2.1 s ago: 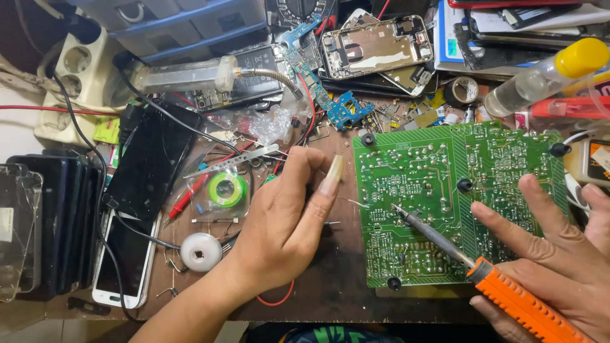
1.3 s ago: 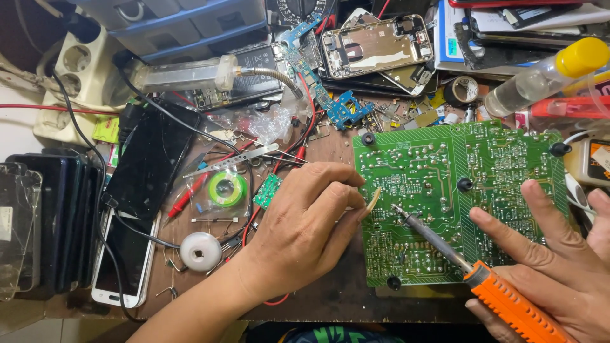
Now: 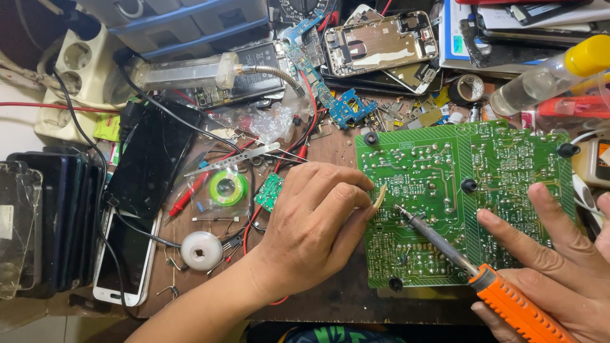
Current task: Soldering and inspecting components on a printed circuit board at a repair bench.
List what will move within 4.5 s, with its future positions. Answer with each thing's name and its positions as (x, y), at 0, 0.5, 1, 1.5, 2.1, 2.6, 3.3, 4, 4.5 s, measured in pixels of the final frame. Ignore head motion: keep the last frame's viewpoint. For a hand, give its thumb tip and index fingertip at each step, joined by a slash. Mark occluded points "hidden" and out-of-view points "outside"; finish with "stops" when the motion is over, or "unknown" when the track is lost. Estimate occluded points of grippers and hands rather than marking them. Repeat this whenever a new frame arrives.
right hand: (485, 308)/(475, 273) (481, 301)/(477, 278) (482, 300)/(484, 289) (481, 301)/(487, 291) (482, 304)/(486, 289) (483, 301)/(484, 288) (481, 305)/(477, 284) stops

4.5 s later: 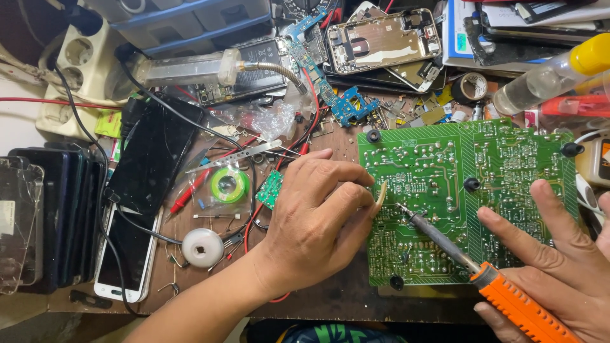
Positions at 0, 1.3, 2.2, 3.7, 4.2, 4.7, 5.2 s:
right hand: (486, 304)/(481, 280) (483, 308)/(478, 283) (480, 308)/(477, 281) (481, 302)/(482, 286) (481, 300)/(484, 289) (482, 303)/(481, 287) (472, 304)/(472, 293)

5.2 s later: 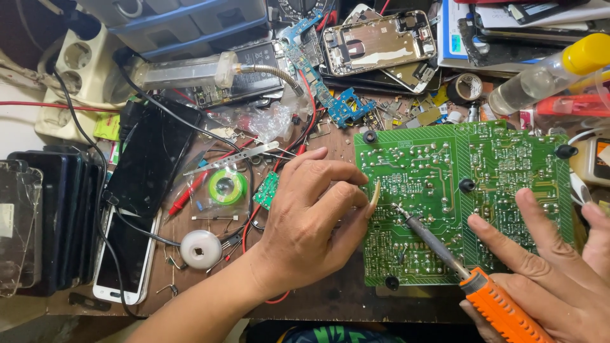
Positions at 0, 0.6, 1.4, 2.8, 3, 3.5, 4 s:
right hand: (468, 304)/(468, 292) (468, 303)/(469, 292) (471, 304)/(475, 293) (469, 298)/(483, 301) (472, 301)/(482, 299) (471, 301)/(481, 297) (471, 302)/(478, 295)

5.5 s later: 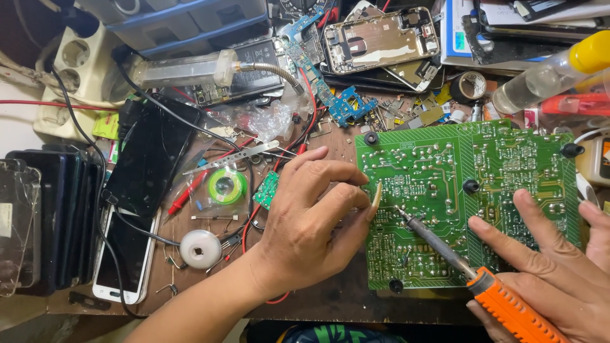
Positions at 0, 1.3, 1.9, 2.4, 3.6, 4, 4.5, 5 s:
orange-handled soldering iron: (484, 283) (492, 284) (491, 286) (492, 287) (486, 284) (490, 285) (486, 286) (498, 286)
right hand: (473, 307)/(476, 292) (484, 309)/(489, 303) (479, 305)/(504, 315) (484, 304)/(497, 311) (476, 305)/(489, 307) (478, 302)/(495, 309) (477, 302)/(489, 308) (483, 300)/(498, 306)

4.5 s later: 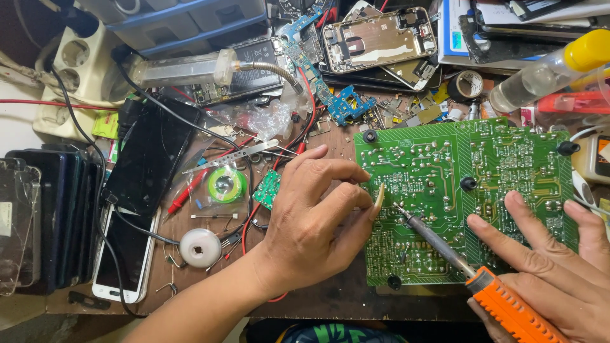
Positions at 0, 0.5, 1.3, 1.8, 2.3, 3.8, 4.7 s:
orange-handled soldering iron: (483, 282) (495, 282) (487, 281) (492, 281) (494, 282) (500, 287) (480, 295)
left hand: (373, 204)/(362, 207) (373, 203)/(361, 206) (371, 202)/(362, 207) (372, 203)/(360, 206) (372, 203)/(362, 208) (369, 194)/(356, 197) (358, 181)/(357, 153)
right hand: (474, 297)/(486, 304) (480, 296)/(495, 301) (480, 299)/(492, 306) (481, 300)/(492, 298) (480, 299)/(491, 297) (486, 308)/(502, 310) (472, 321)/(466, 300)

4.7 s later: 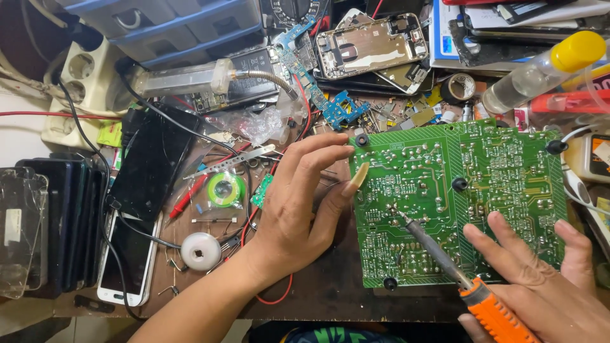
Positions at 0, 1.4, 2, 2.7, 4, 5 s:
large green circuit board: (457, 205) (462, 219) (412, 200) (399, 182) (401, 182) (405, 189)
orange-handled soldering iron: (478, 294) outside (542, 79) (516, 313) (490, 323) (497, 319)
left hand: (348, 182)/(347, 155) (372, 163)/(346, 193) (336, 238)/(325, 248) (337, 233)/(329, 247) (343, 239)/(337, 244) (352, 246)/(345, 255)
right hand: (469, 321)/(464, 300) (578, 231)/(589, 198) (481, 117)/(512, 118) (514, 333)/(490, 303) (528, 293)/(499, 252) outside/(486, 255)

